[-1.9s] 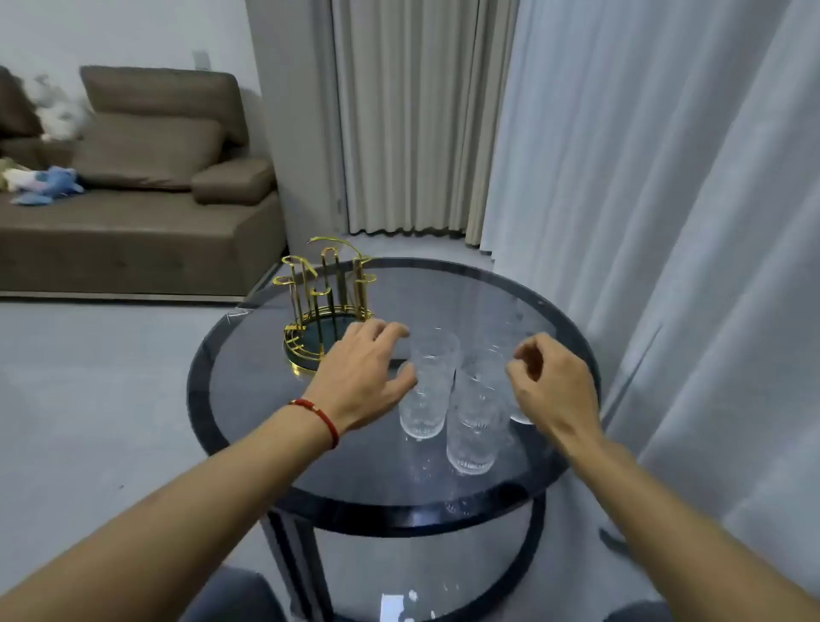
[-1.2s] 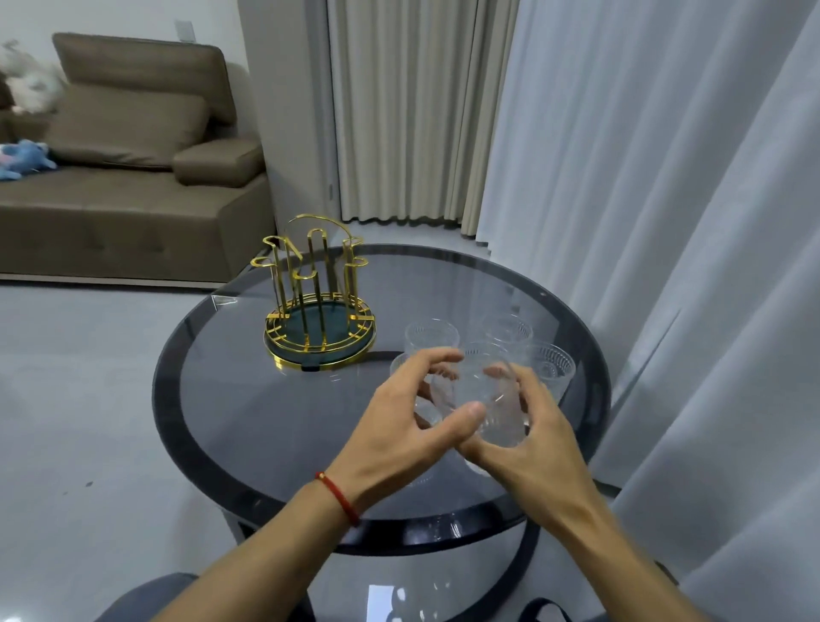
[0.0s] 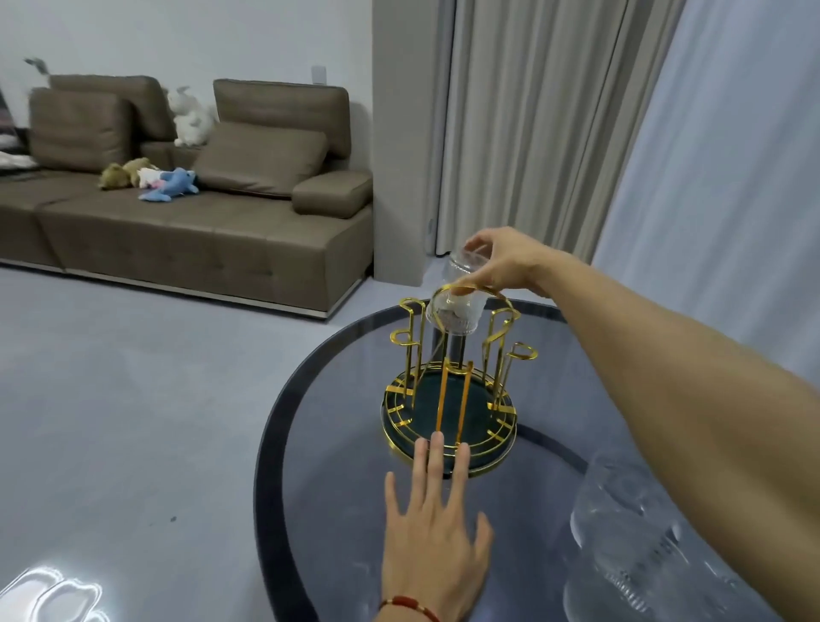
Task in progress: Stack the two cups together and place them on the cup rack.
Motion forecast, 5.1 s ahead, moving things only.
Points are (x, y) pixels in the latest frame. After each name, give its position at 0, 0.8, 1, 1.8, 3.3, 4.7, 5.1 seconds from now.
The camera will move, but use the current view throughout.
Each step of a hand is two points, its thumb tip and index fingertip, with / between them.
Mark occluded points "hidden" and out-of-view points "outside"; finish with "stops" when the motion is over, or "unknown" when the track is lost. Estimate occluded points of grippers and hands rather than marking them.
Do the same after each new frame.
clear ribbed glass cup: (461, 292) (457, 324) stops
clear ribbed glass cup: (615, 583) (615, 583) (615, 583) (629, 592) (427, 251) (408, 333) (410, 333)
left hand: (487, 509)/(466, 440) (487, 507)/(462, 439) (483, 507)/(459, 439) outside/(633, 513) (466, 503)/(449, 438) (460, 506)/(448, 442) (500, 525)/(483, 448)
right hand: (450, 292)/(463, 251) (511, 289)/(498, 272) (575, 360)/(559, 339) outside/(648, 520) (414, 223)/(448, 187) (417, 319)/(419, 281) (571, 497)/(551, 439)

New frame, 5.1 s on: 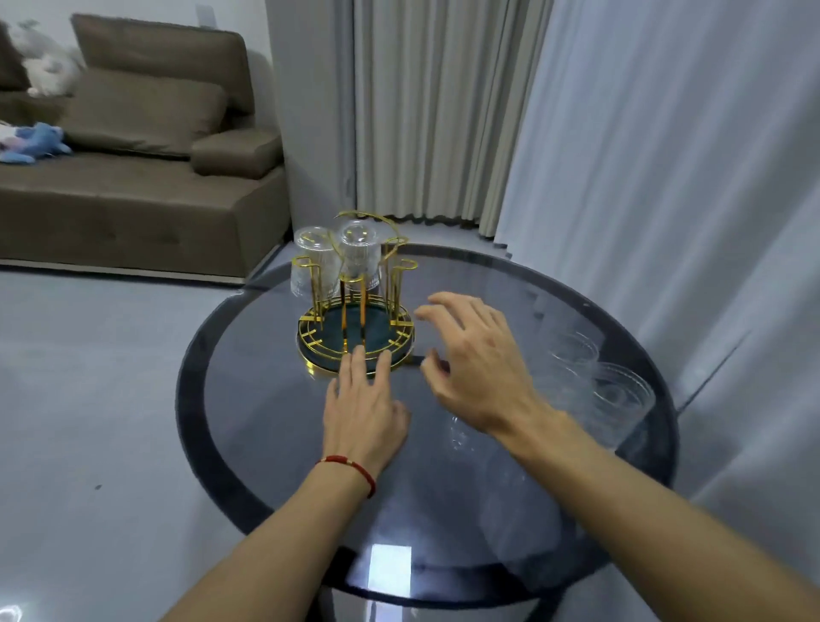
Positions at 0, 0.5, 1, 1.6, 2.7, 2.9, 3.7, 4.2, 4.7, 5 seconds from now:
clear ribbed glass cup: (612, 405) (612, 414) (659, 380) (457, 359) (408, 239) (403, 254) (398, 268) stops
clear ribbed glass cup: (481, 378) (481, 378) (481, 378) (481, 378) (481, 378) (481, 378) (481, 378) (472, 385) (425, 368) (422, 372)
left hand: (397, 401)/(382, 347) (485, 428)/(490, 383) (527, 415)/(518, 379) (438, 343)/(441, 327) (394, 395)/(371, 346) (394, 395)/(372, 346) (393, 396)/(373, 346) (446, 385)/(432, 344) (456, 372)/(425, 326) (408, 347)/(412, 349)
right hand: (435, 356)/(421, 319) (603, 420)/(651, 367) (624, 406)/(674, 359) (483, 343)/(488, 324) (396, 236)/(411, 203) (395, 252)/(401, 219) (439, 328)/(460, 305) (448, 392)/(468, 335) (415, 413)/(416, 322) (443, 353)/(441, 328)

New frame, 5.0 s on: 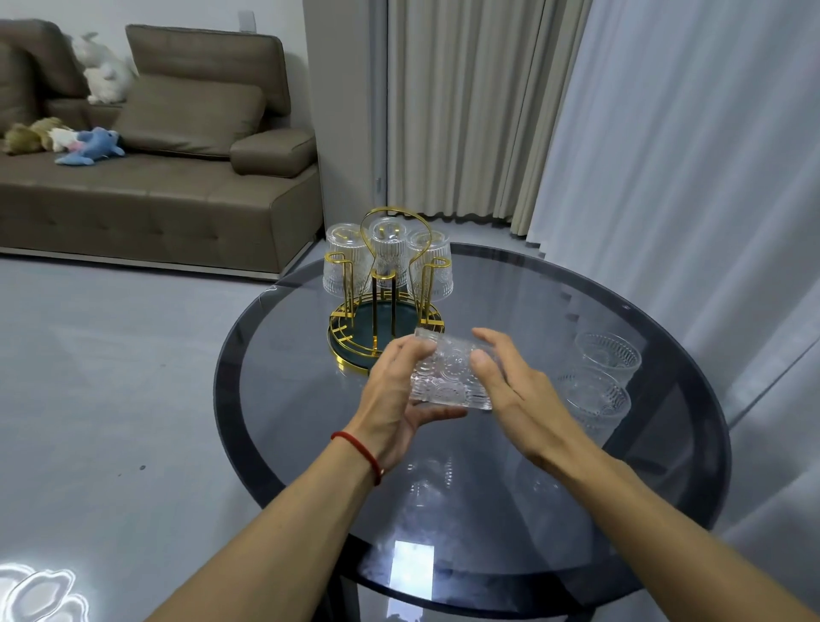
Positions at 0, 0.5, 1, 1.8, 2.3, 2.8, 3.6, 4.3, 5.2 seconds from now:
clear ribbed glass cup: (451, 372) (464, 330) (335, 226) (340, 290) stops
clear ribbed glass cup: (591, 407) (591, 407) (591, 407) (591, 407) (591, 407) (591, 407) (504, 394) (469, 252) (427, 291)
left hand: (437, 346)/(442, 348) (409, 391)/(390, 347) (411, 391)/(391, 346) (414, 389)/(390, 345) (410, 388)/(397, 353) (473, 392)/(475, 362) (499, 364)/(472, 358) (414, 387)/(394, 345) (415, 388)/(395, 347)
right hand: (473, 353)/(471, 328) (469, 325)/(493, 287) (316, 207)/(347, 162) (317, 267)/(355, 241) (339, 276)/(358, 252) (546, 389)/(607, 349) (486, 404)/(520, 362) (479, 231)/(512, 205) (414, 290)/(444, 246)

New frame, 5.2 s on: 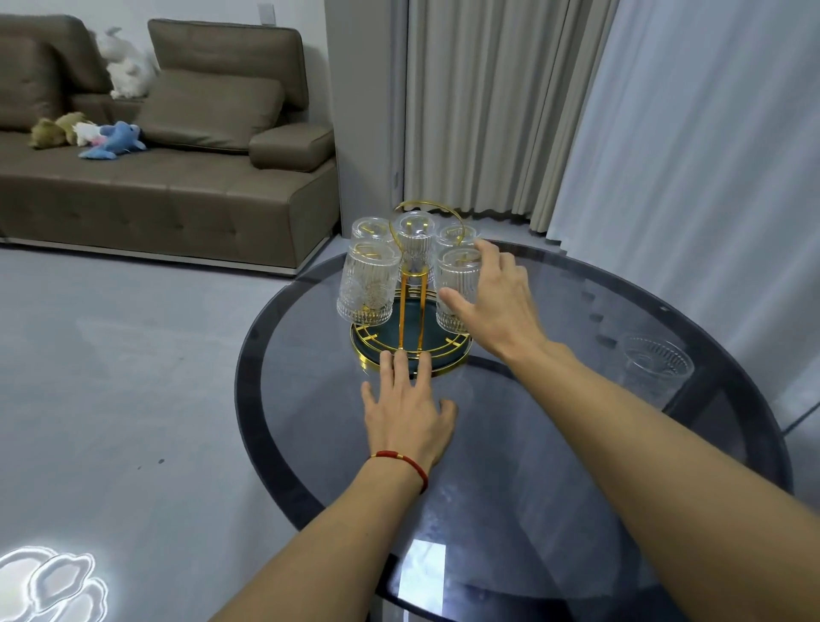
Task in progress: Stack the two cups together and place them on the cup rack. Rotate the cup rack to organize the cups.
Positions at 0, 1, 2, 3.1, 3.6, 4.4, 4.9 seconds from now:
clear ribbed glass cup: (651, 372) (580, 376) (423, 257) (404, 309) stops
left hand: (444, 391)/(422, 347) (554, 384)/(507, 346) (430, 394)/(417, 346) (427, 399)/(413, 355) stops
right hand: (444, 288)/(477, 242) (558, 407)/(592, 347) (412, 253)/(429, 198) (485, 258)/(490, 244) (459, 291)/(475, 255) (482, 282)/(470, 262) (488, 235)/(483, 219)

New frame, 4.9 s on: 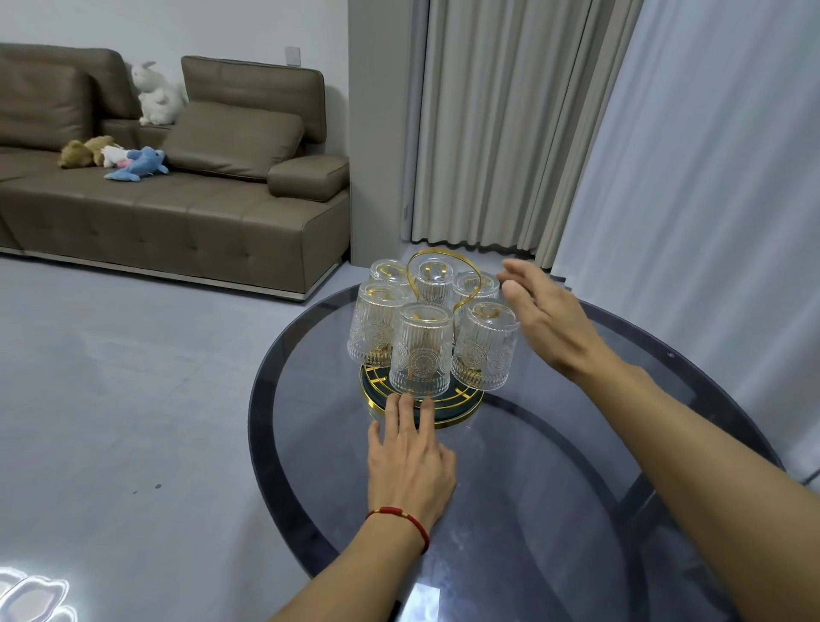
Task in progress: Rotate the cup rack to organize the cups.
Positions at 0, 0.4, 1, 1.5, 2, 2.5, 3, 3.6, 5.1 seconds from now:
right hand: (507, 283)/(500, 266) (494, 260)/(469, 280) (500, 263)/(477, 276) (498, 252)/(480, 265) (445, 220)/(433, 278) (434, 211)/(433, 267) (433, 212)/(432, 265) (395, 213)/(403, 271) (400, 214)/(401, 269)

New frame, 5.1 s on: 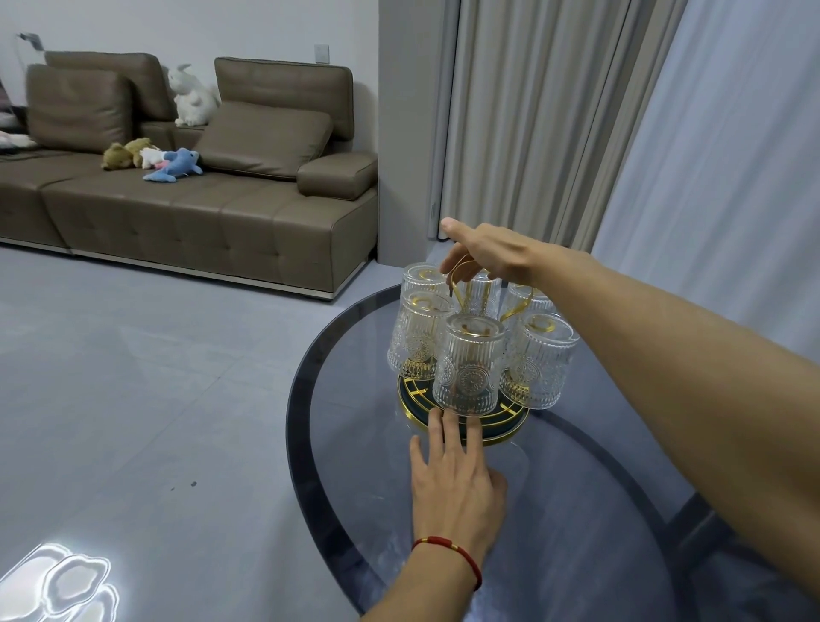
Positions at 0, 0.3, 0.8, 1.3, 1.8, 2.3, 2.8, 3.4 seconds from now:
left hand: (485, 466)/(470, 415) (485, 465)/(470, 415) (485, 461)/(468, 410) (486, 460)/(468, 408) (487, 461)/(469, 409) (486, 469)/(469, 418) (502, 481)/(470, 411) (498, 480)/(471, 412)
right hand: (446, 219)/(443, 276) (445, 231)/(452, 243) (412, 299)/(453, 311) (401, 318)/(450, 320) (403, 337)/(438, 295) (452, 363)/(470, 310) (454, 374)/(467, 310) (454, 374)/(465, 313)

